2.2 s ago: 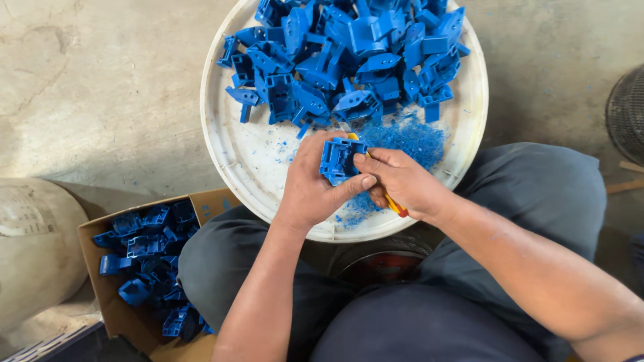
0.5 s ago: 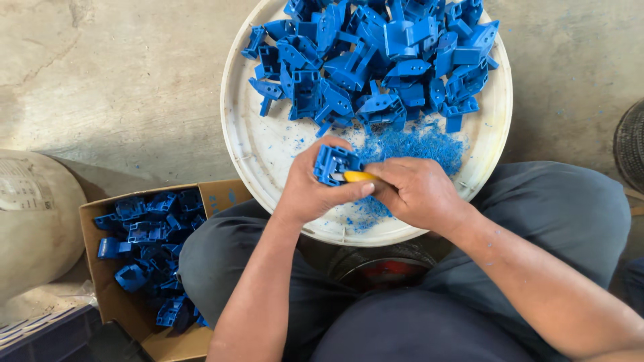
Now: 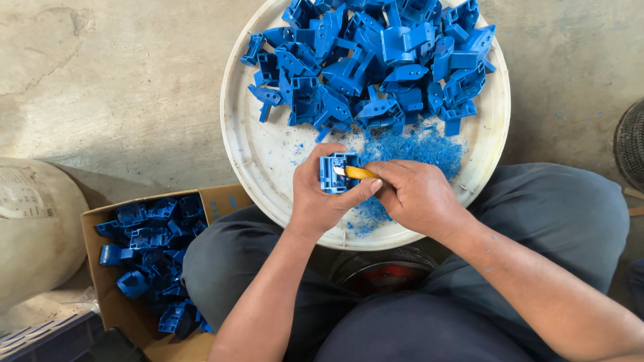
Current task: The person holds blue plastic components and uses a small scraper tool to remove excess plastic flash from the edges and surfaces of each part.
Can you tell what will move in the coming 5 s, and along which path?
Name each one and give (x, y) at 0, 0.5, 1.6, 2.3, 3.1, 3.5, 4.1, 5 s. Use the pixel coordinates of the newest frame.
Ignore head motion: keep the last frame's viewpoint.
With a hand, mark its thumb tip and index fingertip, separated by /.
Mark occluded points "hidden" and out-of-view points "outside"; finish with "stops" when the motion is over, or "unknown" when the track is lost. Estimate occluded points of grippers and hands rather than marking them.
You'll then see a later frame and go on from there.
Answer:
left hand: (376, 185)/(350, 156) (369, 192)/(343, 149) (366, 196)/(351, 160) (356, 183)/(341, 150) (354, 188)/(348, 156) stops
right hand: (375, 186)/(367, 168) (375, 181)/(374, 169) (370, 186)/(374, 175) (372, 177)/(372, 171) (370, 176)/(377, 176) (370, 176)/(377, 176) (371, 176)/(372, 171) (373, 177)/(377, 176)

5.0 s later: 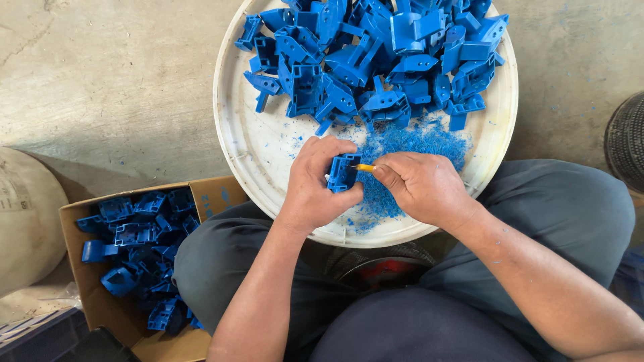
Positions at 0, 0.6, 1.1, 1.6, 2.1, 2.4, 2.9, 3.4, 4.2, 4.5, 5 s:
left hand: (357, 184)/(352, 151) (358, 184)/(353, 151) (357, 184)/(354, 152) (356, 184)/(350, 153) (369, 182)/(352, 151) (375, 174)/(349, 146) (370, 181)/(346, 147) (371, 183)/(348, 152) (367, 177)/(347, 149) stops
right hand: (374, 170)/(377, 170) (374, 170)/(378, 168) (374, 170)/(377, 167) (371, 171)/(374, 166) (370, 173)/(367, 149) (373, 163)/(368, 153) (369, 162)/(372, 174) (369, 169)/(366, 175) (369, 169)/(365, 160) stops

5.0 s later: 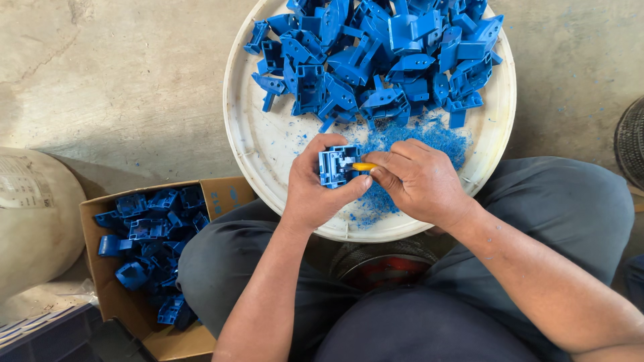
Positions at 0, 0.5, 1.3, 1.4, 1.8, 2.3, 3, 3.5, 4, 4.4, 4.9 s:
blue plastic housing part: (338, 166) (341, 170) (340, 174) (342, 175) (341, 177) (340, 176) (344, 178) (344, 180) (378, 156) (360, 154) (353, 156)
yellow utility knife: (367, 167) (365, 169) (376, 176) (373, 178) (368, 181) (364, 178) (365, 186) (386, 161) (413, 142) (406, 158) (396, 152)
left hand: (369, 181)/(351, 151) (367, 184)/(352, 153) (361, 195)/(354, 159) (362, 197)/(356, 160) (361, 199)/(357, 163) (365, 194)/(354, 160) (365, 200)/(359, 164) (370, 209)/(359, 162) (382, 190)/(359, 131) (355, 131)/(360, 125) (361, 138)/(361, 133)
right hand: (371, 172)/(367, 158) (371, 173)/(369, 167) (374, 185)/(373, 171) (372, 188)/(373, 170) (368, 190)/(370, 171) (369, 183)/(368, 172) (371, 193)/(370, 184) (392, 165)/(385, 171) (392, 160)/(387, 135) (381, 173)/(374, 139) (374, 176)/(381, 163)

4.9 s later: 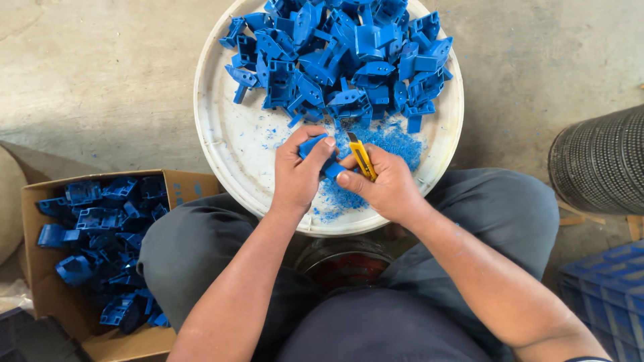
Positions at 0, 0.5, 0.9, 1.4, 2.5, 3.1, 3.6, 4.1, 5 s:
blue plastic housing part: (322, 158) (319, 157) (311, 155) (309, 151) (326, 182) (328, 182) (345, 186) (157, 238) hidden
yellow utility knife: (361, 158) (351, 161) (344, 165) hidden (357, 174) (359, 180) (381, 187) (421, 136) (375, 79)
left hand: (331, 142)/(330, 138) (325, 143)/(326, 138) (321, 142)/(310, 132) (318, 135)/(307, 126) (334, 155)/(332, 156) (333, 153)/(333, 156) (346, 156)/(350, 162) (127, 225)/(122, 223) (349, 189)/(335, 176)
right hand: (340, 178)/(348, 168) (355, 168)/(347, 153) (348, 162)/(344, 170) (333, 195)/(333, 199) (331, 188)/(356, 180) (332, 186)/(364, 189) (350, 184)/(357, 179) (395, 133)/(403, 140) (357, 97)/(362, 71)

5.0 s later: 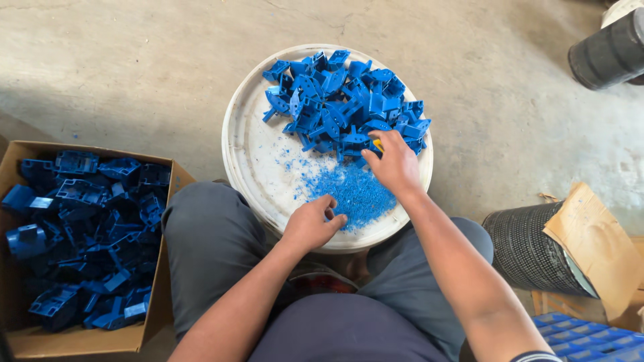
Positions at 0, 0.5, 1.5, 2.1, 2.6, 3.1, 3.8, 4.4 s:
yellow utility knife: (378, 145) (389, 174) (357, 196) (365, 190) (350, 198) (339, 209) (334, 214) (336, 226)
blue plastic housing part: (356, 148) (361, 168) (342, 200) (316, 196) (314, 207) (325, 216) stops
left hand: (344, 220)/(331, 210) (344, 215)/(330, 197) (338, 201)/(338, 189) (317, 192)/(316, 184) (306, 179)/(315, 182) (323, 192)/(323, 183) (329, 197)/(330, 188) (329, 195)/(331, 188)
right hand: (364, 154)/(370, 137) (370, 164)/(376, 158) (345, 199)/(345, 189) (350, 194)/(352, 191) (350, 198)/(342, 193) (318, 240)/(330, 210) (315, 247)/(335, 219) (313, 240)/(339, 228)

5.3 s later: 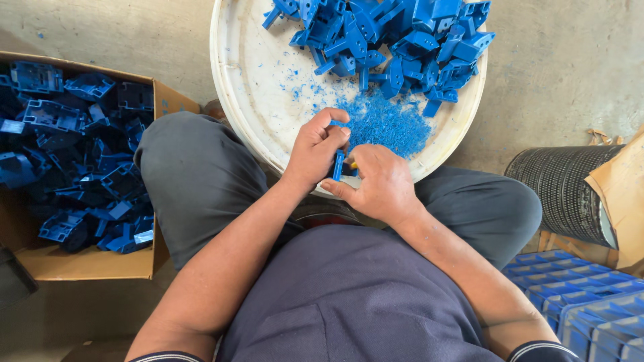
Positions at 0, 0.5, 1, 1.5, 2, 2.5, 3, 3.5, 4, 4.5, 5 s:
yellow utility knife: (353, 165) (352, 170) (350, 175) (355, 174) (372, 149) (366, 151) (365, 155) (363, 163) (359, 163) (361, 168) (363, 152)
blue plastic housing part: (340, 161) (339, 159) (338, 158) (334, 151) (345, 151) (344, 154) (346, 156) (349, 158) (348, 155) (345, 148) (349, 148)
left hand: (347, 131)/(349, 122) (345, 130)/(347, 123) (345, 130)/(346, 123) (334, 125)/(335, 120) (338, 120)/(346, 141) (339, 124)/(344, 142) (339, 123)/(338, 149) (346, 125)/(340, 151) (345, 123)/(340, 150) (341, 118)/(335, 141) (339, 137)/(339, 137)
right hand: (322, 185)/(354, 170) (323, 184)/(354, 174) (324, 185)/(357, 180) (329, 176)/(358, 178) (343, 170)/(366, 153) (334, 179)/(366, 156) (331, 181)/(368, 160) (331, 182)/(365, 168) (330, 179)/(365, 171) (340, 168)/(362, 177) (337, 161)/(363, 161)

